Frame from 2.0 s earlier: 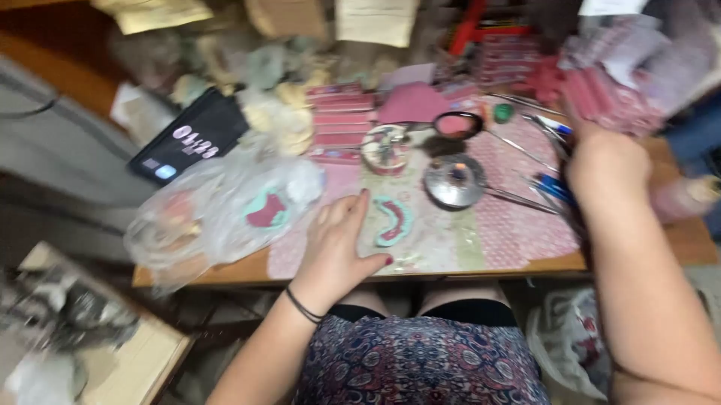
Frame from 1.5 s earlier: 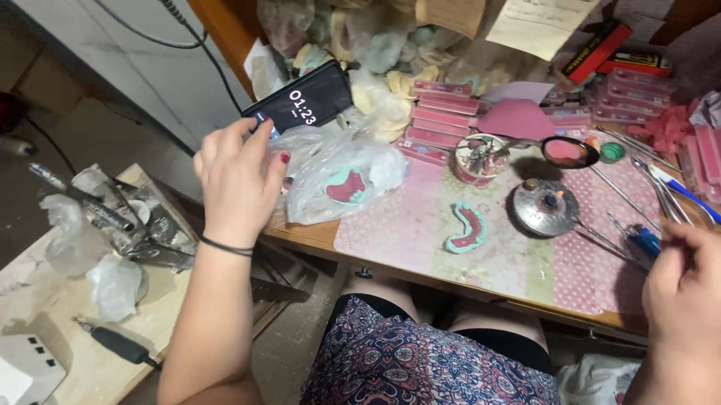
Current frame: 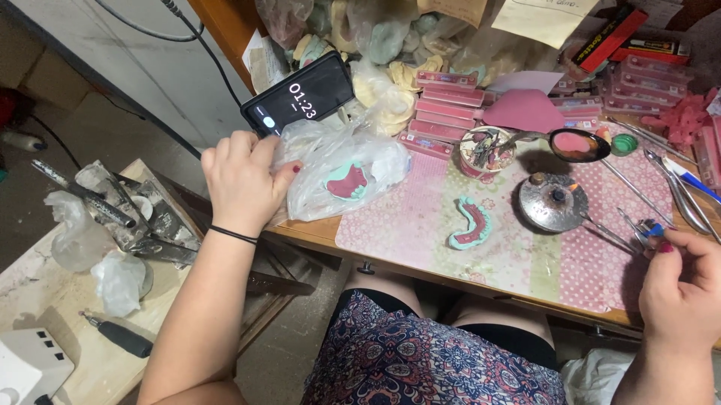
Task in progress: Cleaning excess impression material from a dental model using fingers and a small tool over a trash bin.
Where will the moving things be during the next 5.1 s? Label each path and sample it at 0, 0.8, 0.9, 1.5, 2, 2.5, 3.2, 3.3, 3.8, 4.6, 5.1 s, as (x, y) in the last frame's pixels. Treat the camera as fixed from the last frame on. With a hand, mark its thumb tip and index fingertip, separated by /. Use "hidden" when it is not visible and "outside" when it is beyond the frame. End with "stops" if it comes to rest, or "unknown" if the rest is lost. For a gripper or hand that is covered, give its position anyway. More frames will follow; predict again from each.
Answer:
horseshoe-shaped green dental model with pink wax: (473, 224) (473, 224) (473, 224) (473, 224) (461, 232) (345, 163) stops
left hand: (296, 166)/(276, 142) (271, 148)/(272, 145) (259, 146)/(261, 152) (466, 261)/(447, 235) (439, 244)/(444, 229) (323, 176)/(319, 156) (318, 172)/(324, 156) (314, 170)/(326, 148) (326, 234)/(333, 223) (174, 293)/(176, 316) (80, 335)/(88, 324)
right hand: (671, 247)/(669, 235) (672, 248)/(672, 236) (674, 248)/(675, 237) (668, 254)/(662, 240) (664, 253)/(658, 238) (661, 248)/(657, 236) (662, 247)/(658, 234) (663, 246)/(658, 234) (666, 252)/(661, 239) (380, 261)/(357, 259) (364, 245)/(345, 237)

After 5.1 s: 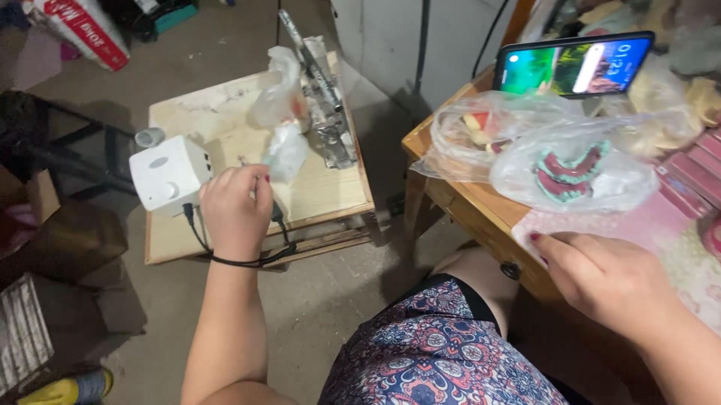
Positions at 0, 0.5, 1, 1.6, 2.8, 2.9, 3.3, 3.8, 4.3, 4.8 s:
small white plastic bag: (285, 152) (285, 152) (299, 150) (286, 168) (641, 265) (640, 267) (663, 265) (664, 272) (660, 270) (654, 274)
left hand: (256, 181)/(266, 176) (249, 175)/(254, 175) (311, 165)/(283, 138) (270, 177)/(265, 182) (576, 287)/(622, 258) (610, 324)/(625, 261) (623, 275)/(670, 274) (634, 299)/(632, 285) (623, 277)/(610, 270) (614, 267)/(639, 241)
right hand: (547, 255)/(539, 237) (555, 252)/(547, 236) (555, 254)/(552, 241) (556, 257)/(548, 244) (658, 281)/(667, 264) (651, 282)/(660, 256) (657, 285)/(650, 291) (717, 284)/(682, 275) (677, 313)/(640, 311) (658, 282)/(655, 263)

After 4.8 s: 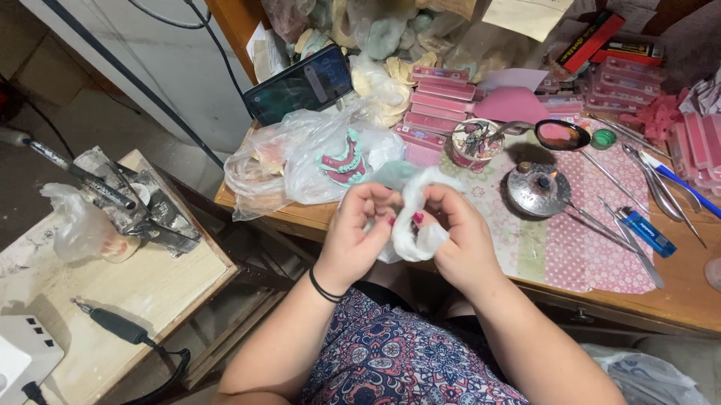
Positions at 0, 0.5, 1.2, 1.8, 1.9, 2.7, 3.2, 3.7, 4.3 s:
small white plastic bag: (412, 208) (405, 203) (407, 202) (416, 202) (417, 196) (384, 195) (388, 195) stops
mint green upper dental model: hidden hidden hidden hidden hidden hidden hidden (412, 197) (408, 182)
left hand: (388, 218)/(387, 192) (359, 183)/(359, 175) (407, 209)/(410, 200) (403, 211)/(410, 203) (426, 239)/(428, 215) (315, 151)/(328, 146) (387, 226)/(374, 233) (370, 208)/(371, 191) (371, 177)/(375, 178)
right hand: (417, 212)/(410, 199) (448, 208)/(442, 207) (424, 209)/(409, 187) (443, 225)/(443, 227) (435, 227)/(436, 227) (420, 248)/(429, 250) (402, 248)/(424, 238) (425, 228)/(441, 195) (412, 197)/(418, 176)

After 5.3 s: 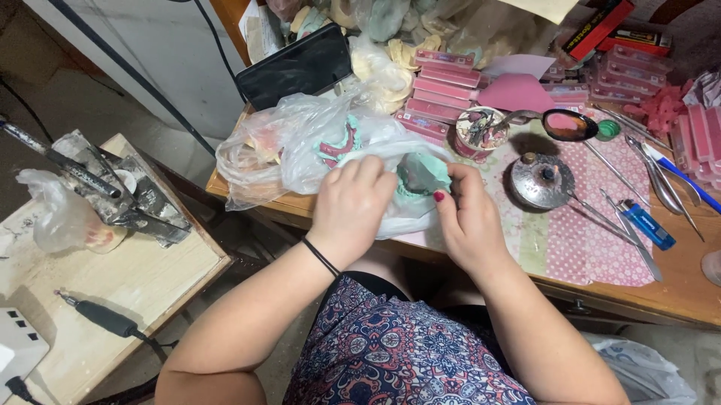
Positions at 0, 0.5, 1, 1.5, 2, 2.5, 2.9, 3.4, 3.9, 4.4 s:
small white plastic bag: (402, 202) (399, 188) (399, 193) (394, 191) (398, 191) (398, 186) (400, 183) (396, 182) (394, 182) (387, 182)
mint green upper dental model: (422, 175) (461, 171) (439, 180) (408, 183) (401, 191) hidden hidden hidden hidden hidden
small white paper note: hidden hidden hidden hidden (384, 174) (393, 181) (395, 183) (396, 176) (389, 174) (379, 180)
left hand: (385, 183)/(383, 187) (400, 198)/(399, 202) (390, 205)/(397, 186) (368, 179)/(372, 157) (371, 197)/(376, 176) (358, 190)/(365, 197) (401, 213)/(377, 184) (364, 189)/(367, 184) (359, 173)/(358, 178) (351, 188)/(366, 152)
right hand: (440, 191)/(442, 170) (472, 194)/(471, 177) (443, 200)/(452, 184) (429, 194)/(416, 182) (380, 195)/(392, 160) (423, 184)/(427, 179) (424, 183)/(427, 177) (424, 176)/(431, 178) (431, 177)/(414, 160) (407, 181)/(387, 161)

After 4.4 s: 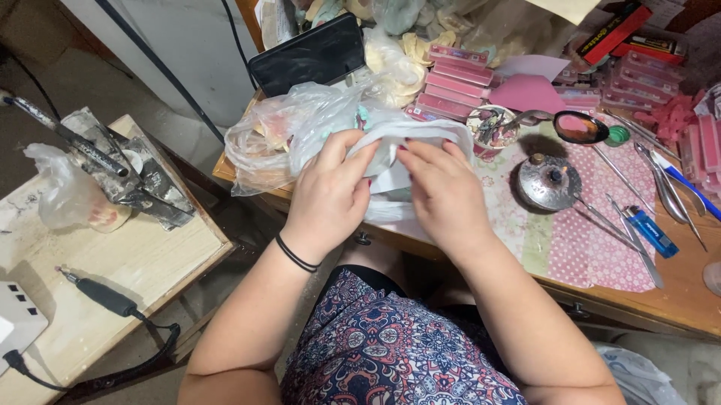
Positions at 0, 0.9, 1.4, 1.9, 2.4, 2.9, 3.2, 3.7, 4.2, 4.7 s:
mint green upper dental model: hidden (416, 172) (465, 211) (505, 244) (526, 249) (529, 275) (531, 307) (515, 329) (518, 327) (543, 338)
wooden tool drawer: hidden hidden hidden (560, 297) (560, 297) (601, 304) (598, 309) (582, 367) stops
yellow utility knife: hidden hidden hidden hidden hidden hidden hidden (584, 389) (515, 359) (584, 384)
left hand: (360, 178)/(377, 142) (376, 189)/(378, 160) (426, 210)/(437, 170) (504, 254)/(507, 218) (528, 270)/(522, 221) (538, 294)/(540, 252) (552, 323)/(555, 290) (523, 345)/(527, 316) (518, 350)/(523, 305) (528, 366)/(546, 307)
right hand: (416, 175)/(398, 153) (417, 192)/(418, 174) (479, 241)/(470, 223) (548, 275)/(569, 258) (613, 297)/(637, 284) (582, 326)/(582, 304) (584, 335)/(575, 316) outside (550, 379)/(557, 369) (584, 395)/(590, 378)

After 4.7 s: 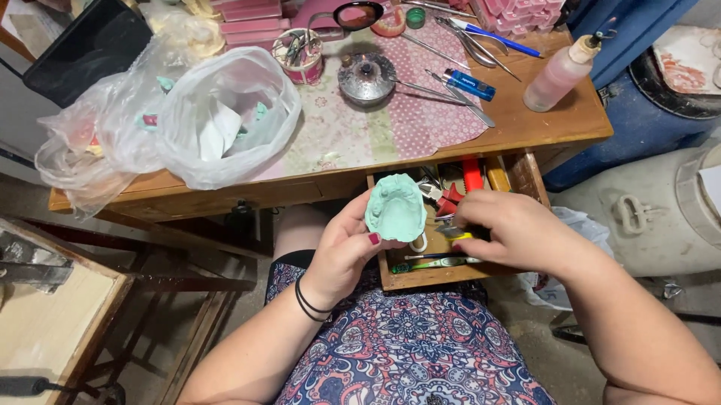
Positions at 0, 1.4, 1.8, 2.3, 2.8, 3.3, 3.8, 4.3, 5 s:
mint green upper dental model: (395, 208) (435, 187) (515, 180) (579, 200) (570, 231) (578, 240) (626, 243) (663, 250) (652, 251)
wooden tool drawer: (460, 223) (479, 171) (489, 170) stops
yellow utility knife: (457, 234) (508, 190) (579, 199) (651, 255) (649, 262) (648, 269) (646, 278) (664, 277) (645, 279)
trash bin with white liner: (563, 256) (563, 256) (563, 256) (563, 256) (544, 261) (534, 266) (639, 244) stops
left hand: (384, 235)/(392, 183) (435, 207)/(437, 154) (507, 179)/(525, 159) (571, 197)/(577, 186) (567, 227)/(567, 220) (577, 236)/(579, 231) (631, 237)/(638, 234) (669, 241)/(684, 242) (656, 241)/(671, 241)
right hand: (460, 242)/(461, 227) (488, 193)/(487, 190) (562, 201)/(562, 178) (636, 247)/(640, 244) (515, 307)/(516, 309) (484, 306)/(484, 304) (661, 281)/(632, 283) (681, 281)/(652, 284) (664, 281)/(635, 284)

